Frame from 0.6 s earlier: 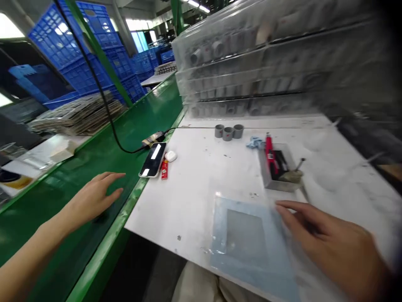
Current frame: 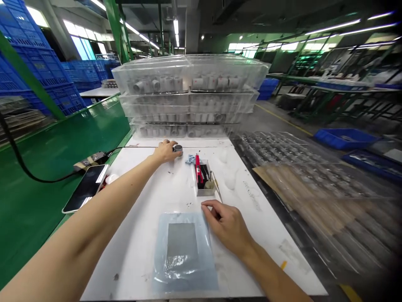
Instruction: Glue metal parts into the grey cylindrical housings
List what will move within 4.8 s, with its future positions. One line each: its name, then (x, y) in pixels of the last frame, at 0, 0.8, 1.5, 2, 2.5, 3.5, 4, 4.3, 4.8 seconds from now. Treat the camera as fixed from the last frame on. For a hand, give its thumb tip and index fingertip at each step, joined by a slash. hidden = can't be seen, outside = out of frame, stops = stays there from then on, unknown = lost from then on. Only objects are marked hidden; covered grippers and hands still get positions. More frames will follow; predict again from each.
grey cylindrical housing: (178, 149) (157, 202) (160, 229) (160, 231) (162, 237) stops
white plastic glue bottle: (231, 180) (242, 179) (215, 204) (213, 216) (200, 216) stops
left hand: (181, 152)/(177, 144) (159, 205)/(155, 188) (160, 234)/(160, 217) (156, 232)/(162, 220) (159, 246)/(164, 234) (159, 247)/(165, 235) (160, 245)/(165, 234) (161, 243)/(165, 229) (161, 240)/(165, 227)
right hand: (207, 206)/(202, 209) (234, 181)/(242, 169) (200, 201)/(206, 193) (195, 210)/(190, 221) (184, 207)/(185, 231) (183, 208)/(198, 234) (183, 205)/(196, 234) (183, 205)/(190, 233) (183, 205)/(187, 231)

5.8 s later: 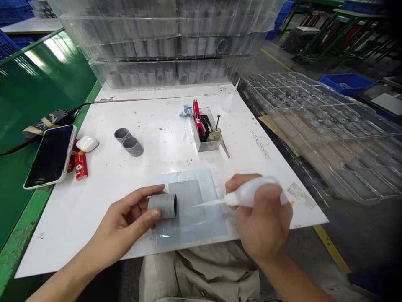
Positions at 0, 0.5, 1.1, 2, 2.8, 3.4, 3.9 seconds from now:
grey cylindrical housing: (163, 206) (169, 216) stops
white plastic glue bottle: (254, 193) (252, 238) (243, 228) hidden (245, 216) (241, 214) (240, 216)
left hand: (161, 205)/(164, 189) (168, 225)/(168, 206) (167, 228)/(172, 212) (167, 228)/(173, 208) (166, 232)/(172, 219) stops
right hand: (268, 176)/(229, 190) (250, 234)/(225, 218) (238, 224)/(220, 213) unknown

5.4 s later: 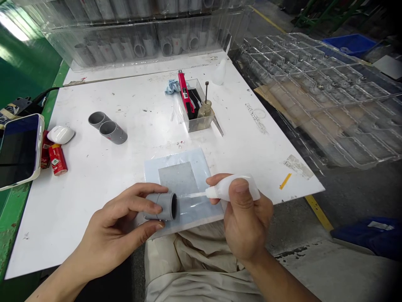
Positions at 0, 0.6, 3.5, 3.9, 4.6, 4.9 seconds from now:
grey cylindrical housing: (160, 206) (160, 206) hidden (156, 198) (156, 201) (156, 201)
white plastic glue bottle: (236, 188) (234, 189) (232, 100) stops
small round metal part: hidden hidden (231, 169) (228, 168) (180, 197) (175, 200)
right hand: (238, 173)/(211, 187) (234, 173)/(210, 189) (236, 169)/(246, 171) (235, 172)/(234, 163) (192, 199)/(183, 191) (189, 204)/(179, 195)

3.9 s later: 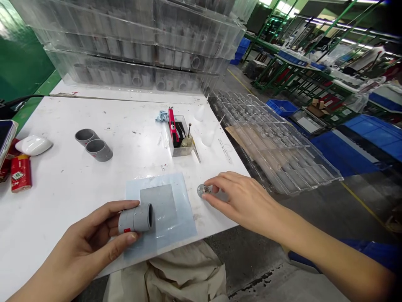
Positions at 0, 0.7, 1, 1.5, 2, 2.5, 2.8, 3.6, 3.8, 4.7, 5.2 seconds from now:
grey cylindrical housing: (136, 219) (135, 222) (135, 223) (135, 223) (134, 221) (135, 213) (139, 208) (150, 207) (149, 205) (151, 208) (154, 218)
small round metal part: (203, 190) (160, 217) (155, 220) (154, 221) (149, 220) (151, 208) (150, 209) (150, 210) (149, 209) (150, 210) (153, 216)
thin metal applicator pin: (189, 130) (189, 130) (189, 130) (189, 130) (189, 130) (189, 130) (189, 130) (210, 114) (195, 151) (200, 161) (190, 130)
left hand: (141, 226)/(137, 205) (131, 233)/(134, 211) (131, 235)/(133, 215) (131, 232)/(133, 215) (134, 234)/(132, 215) (135, 223)/(144, 195) (145, 217)/(146, 181) (152, 219)/(145, 179) (152, 217)/(144, 177) (153, 218)/(145, 182) (156, 229)/(151, 189)
right hand: (208, 195)/(207, 187) (170, 219)/(164, 212) (168, 224)/(160, 215) (165, 226)/(158, 217) (159, 223)/(151, 215) (161, 222)/(152, 203) (161, 219)/(152, 206) (220, 111)/(215, 108) (209, 145)/(202, 138) (207, 156)/(204, 149) (194, 128)/(191, 130)

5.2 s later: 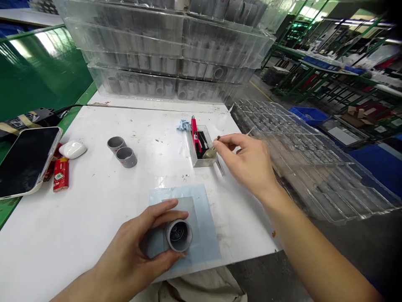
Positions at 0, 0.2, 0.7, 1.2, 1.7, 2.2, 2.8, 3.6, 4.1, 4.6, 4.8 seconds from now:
grey cylindrical housing: (179, 235) (180, 239) (180, 238) (178, 236) (181, 237) (180, 237) (174, 232) (121, 236) hidden hidden hidden
small round metal part: (178, 233) (180, 238) (181, 237) (180, 234) (181, 235) (181, 234) (173, 229) (135, 232) hidden hidden hidden
thin metal applicator pin: (216, 142) (213, 157) (200, 229) (202, 225) (244, 138) (222, 146) stops
left hand: (179, 247)/(177, 202) (179, 251)/(179, 206) (179, 253)/(180, 204) (182, 251)/(181, 201) (180, 246)/(180, 202) (180, 249)/(180, 202) (173, 241)/(173, 196) (126, 245)/(150, 211) unknown

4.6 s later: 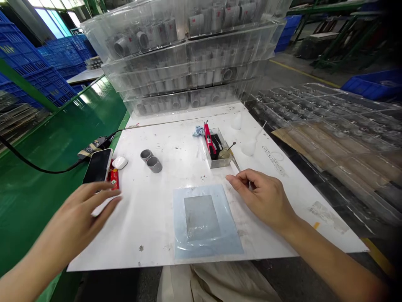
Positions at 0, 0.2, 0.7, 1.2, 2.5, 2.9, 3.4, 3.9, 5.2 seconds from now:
grey cylindrical housing: (155, 164) (155, 164) (187, 214) (181, 208) (182, 212) (182, 212) (182, 214) (183, 214) (187, 224)
white plastic glue bottle: (249, 145) (249, 145) (252, 146) (260, 192) (222, 192) (223, 190) (225, 190) (230, 189) (252, 241)
right hand: (232, 175)/(237, 188) (243, 167)/(246, 182) (253, 144)/(258, 136) (234, 178)/(235, 176) (209, 181)/(212, 208) (210, 181)/(211, 206) (212, 179)/(210, 202) (222, 179)/(214, 199) (249, 236)/(230, 225)

